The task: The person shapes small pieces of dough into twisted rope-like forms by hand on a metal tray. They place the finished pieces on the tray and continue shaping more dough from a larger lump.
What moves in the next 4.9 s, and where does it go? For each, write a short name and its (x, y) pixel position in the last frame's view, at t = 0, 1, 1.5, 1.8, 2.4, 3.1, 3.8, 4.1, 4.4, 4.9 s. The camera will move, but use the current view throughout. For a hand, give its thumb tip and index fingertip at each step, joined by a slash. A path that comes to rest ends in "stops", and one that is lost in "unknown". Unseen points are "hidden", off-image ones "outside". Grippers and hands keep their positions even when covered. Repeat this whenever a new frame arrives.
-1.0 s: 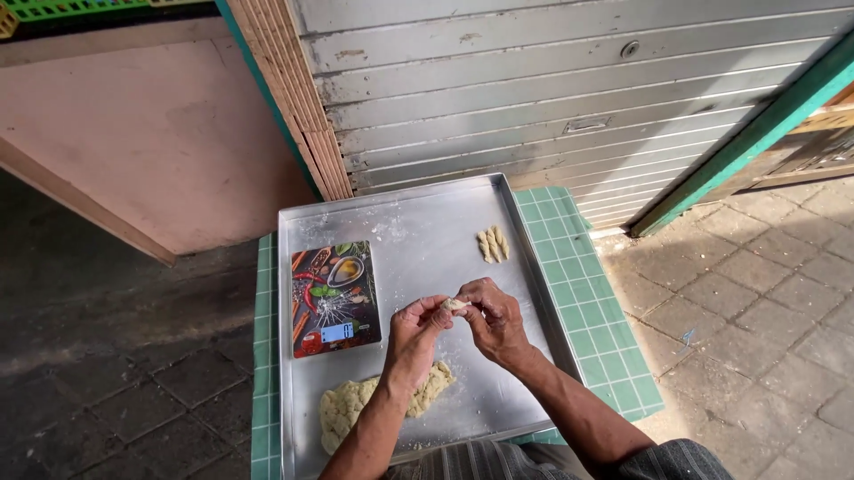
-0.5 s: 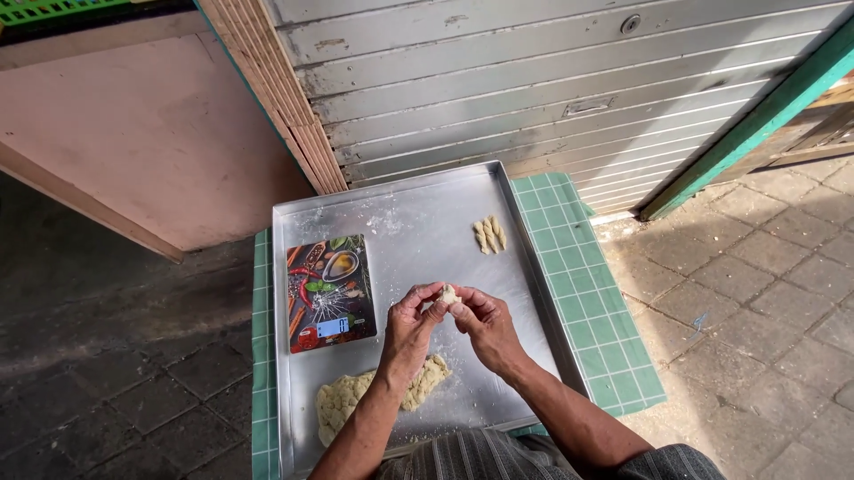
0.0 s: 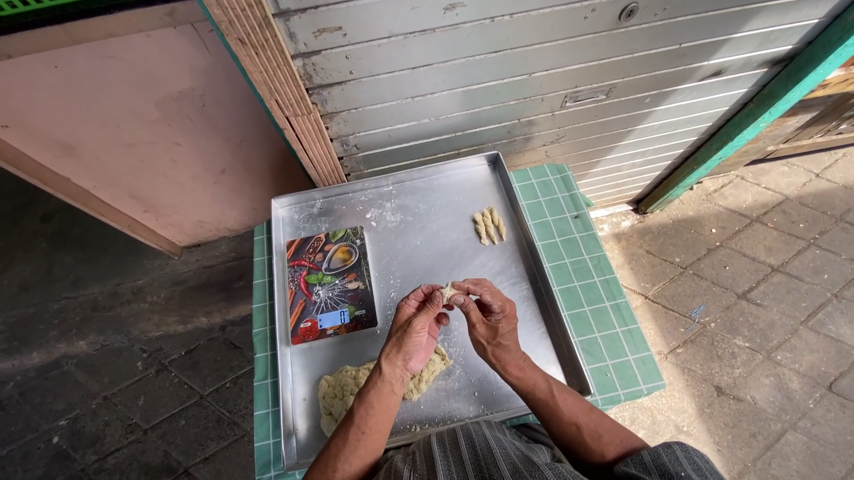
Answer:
small piece of pale dough: (448, 292) (450, 292) (445, 296) (441, 306) (445, 303) (449, 303) (441, 316) (441, 319) (436, 310) (445, 317)
left hand: (441, 291)/(445, 290) (441, 291)/(446, 288) (435, 297)/(440, 294) (432, 299)/(435, 295) (447, 299)/(460, 299) (443, 305)/(448, 302) (437, 319)/(447, 333) (439, 326)/(432, 305) (438, 317)/(435, 311) (438, 306)/(447, 306)
right hand: (453, 294)/(453, 284) (459, 282)/(455, 299) (445, 301)/(445, 290) (451, 304)/(444, 293) (443, 308)/(439, 294) (456, 307)/(457, 297) (441, 319)/(434, 306) (439, 315)/(439, 306) (439, 311)/(435, 313) (448, 310)/(448, 317)

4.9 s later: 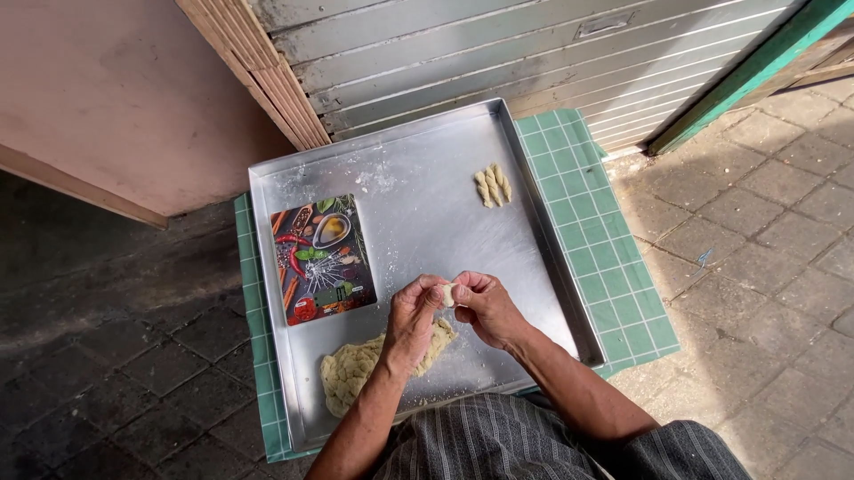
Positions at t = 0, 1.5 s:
right hand: (449, 286)/(450, 291) (440, 291)/(442, 266)

